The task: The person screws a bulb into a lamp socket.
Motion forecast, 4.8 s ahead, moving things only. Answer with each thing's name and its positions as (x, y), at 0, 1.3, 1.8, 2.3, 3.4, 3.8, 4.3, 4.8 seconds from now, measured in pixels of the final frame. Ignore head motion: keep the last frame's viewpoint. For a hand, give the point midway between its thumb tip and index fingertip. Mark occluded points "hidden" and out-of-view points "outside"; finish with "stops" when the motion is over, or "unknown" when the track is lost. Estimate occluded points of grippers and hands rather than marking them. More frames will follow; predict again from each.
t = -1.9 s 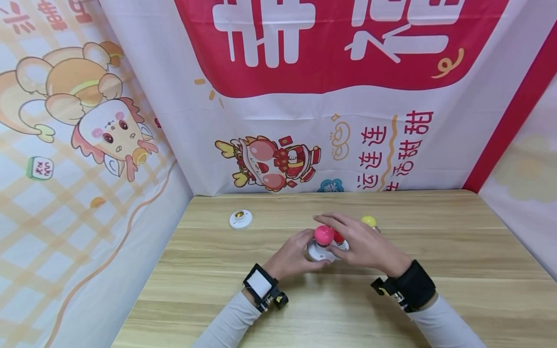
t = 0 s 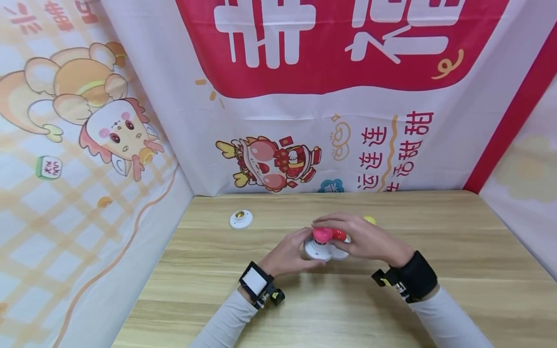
pink light bulb: (322, 235) (322, 233) (322, 233) (318, 228) (310, 234) stops
left hand: (321, 245) (322, 245) (322, 244) (316, 238) (308, 243) (309, 246) (308, 246) (303, 238)
right hand: (317, 235) (314, 235) (315, 234) (311, 228) (307, 234) (307, 236) (306, 237) (319, 224)

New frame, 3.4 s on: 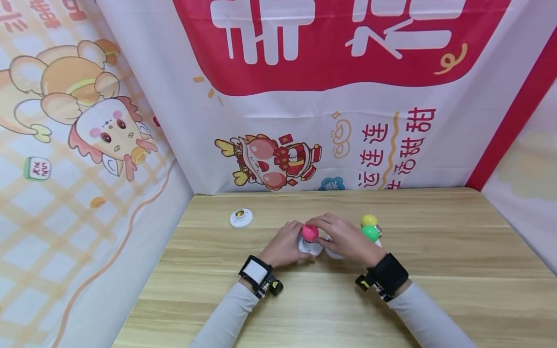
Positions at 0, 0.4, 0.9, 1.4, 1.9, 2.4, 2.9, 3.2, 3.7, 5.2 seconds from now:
left hand: (308, 243) (309, 245) (308, 245) (303, 237) (281, 224) (261, 219) (245, 214) (241, 213) (239, 214) (243, 220)
right hand: (307, 234) (307, 235) (306, 236) (319, 223) (349, 212) (363, 216) stops

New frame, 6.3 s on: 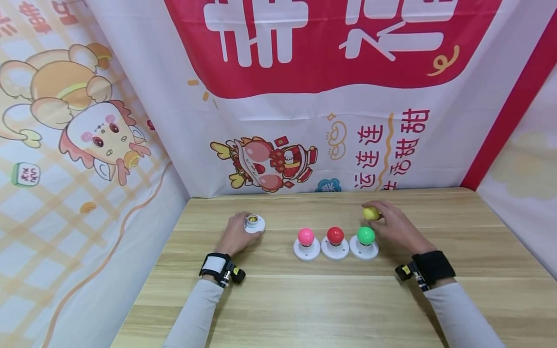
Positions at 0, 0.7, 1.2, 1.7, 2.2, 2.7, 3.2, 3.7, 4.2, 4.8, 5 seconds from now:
yellow light bulb: (371, 214) (369, 212) (367, 211) (364, 209) (361, 210) (359, 210) (354, 211) (351, 210) (347, 209) (343, 210) (343, 210)
white lamp socket: (254, 224) (267, 228) (271, 229) (275, 227) (281, 227) (292, 227) (302, 227) (311, 228) (320, 231) (329, 233) (331, 232)
left hand: (253, 224) (266, 229) (271, 229) (275, 228) (281, 228) (291, 227) (301, 228) (311, 228) (320, 231) (329, 234) (331, 233)
right hand: (360, 214) (358, 214) (357, 212) (353, 211) (350, 212) (347, 212) (343, 213) (340, 212) (337, 213) stops

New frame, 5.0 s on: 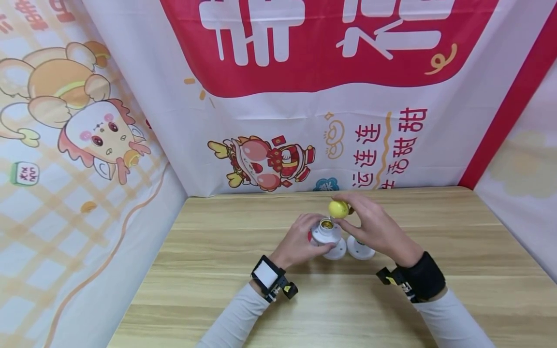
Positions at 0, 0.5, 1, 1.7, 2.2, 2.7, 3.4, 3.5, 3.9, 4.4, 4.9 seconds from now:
yellow light bulb: (339, 209) (336, 208) (333, 213) (331, 215) (331, 217) stops

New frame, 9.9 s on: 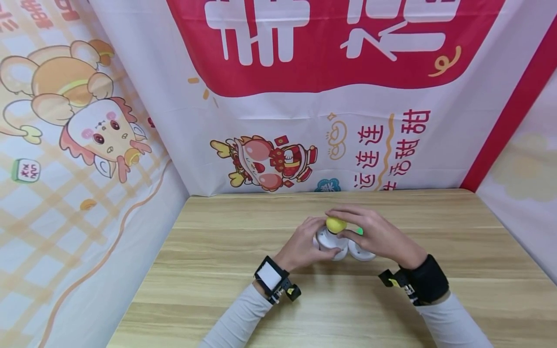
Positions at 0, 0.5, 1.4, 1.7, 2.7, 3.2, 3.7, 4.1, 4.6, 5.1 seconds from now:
yellow light bulb: (336, 224) (336, 224) (336, 223) (335, 223) (329, 224) (325, 221) (307, 219) (289, 223) (277, 231) (274, 237)
white lamp socket: (331, 239) (329, 238) (328, 238) (327, 238) (324, 239) (322, 237) (302, 234) (285, 236) (277, 244) (277, 249)
left hand: (334, 234) (334, 235) (333, 235) (333, 235) (328, 236) (322, 233) (305, 231) (286, 235) (277, 237) (276, 242)
right hand: (328, 226) (328, 226) (326, 226) (326, 225) (321, 226) (317, 223) (300, 221) (283, 225) (272, 232) (271, 237)

